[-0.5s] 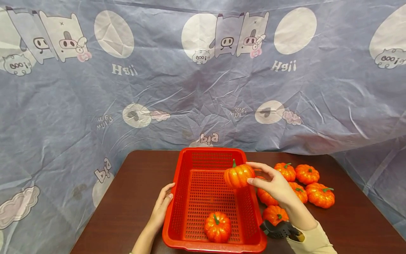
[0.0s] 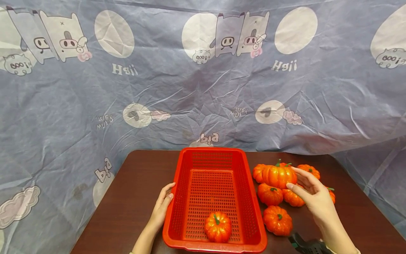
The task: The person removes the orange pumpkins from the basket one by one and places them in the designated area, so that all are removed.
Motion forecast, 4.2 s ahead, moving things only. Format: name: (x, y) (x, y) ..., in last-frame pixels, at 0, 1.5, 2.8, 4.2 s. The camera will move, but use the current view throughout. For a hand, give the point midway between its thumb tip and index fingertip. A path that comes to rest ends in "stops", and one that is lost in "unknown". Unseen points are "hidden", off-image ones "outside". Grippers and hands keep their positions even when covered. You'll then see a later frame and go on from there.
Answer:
small orange pumpkin: (279, 176) (306, 220) (303, 219) (303, 219)
right hand: (294, 176) (318, 223) (276, 174) (221, 212)

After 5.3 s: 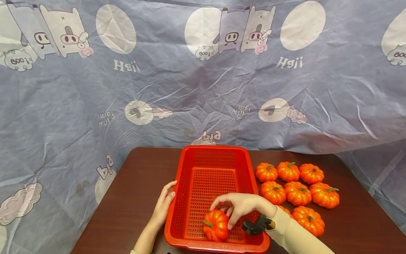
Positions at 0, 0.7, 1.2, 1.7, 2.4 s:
small orange pumpkin: (216, 226) (218, 226) (221, 208) (251, 188) hidden
right hand: (224, 218) (225, 220) (232, 203) (266, 185) unknown

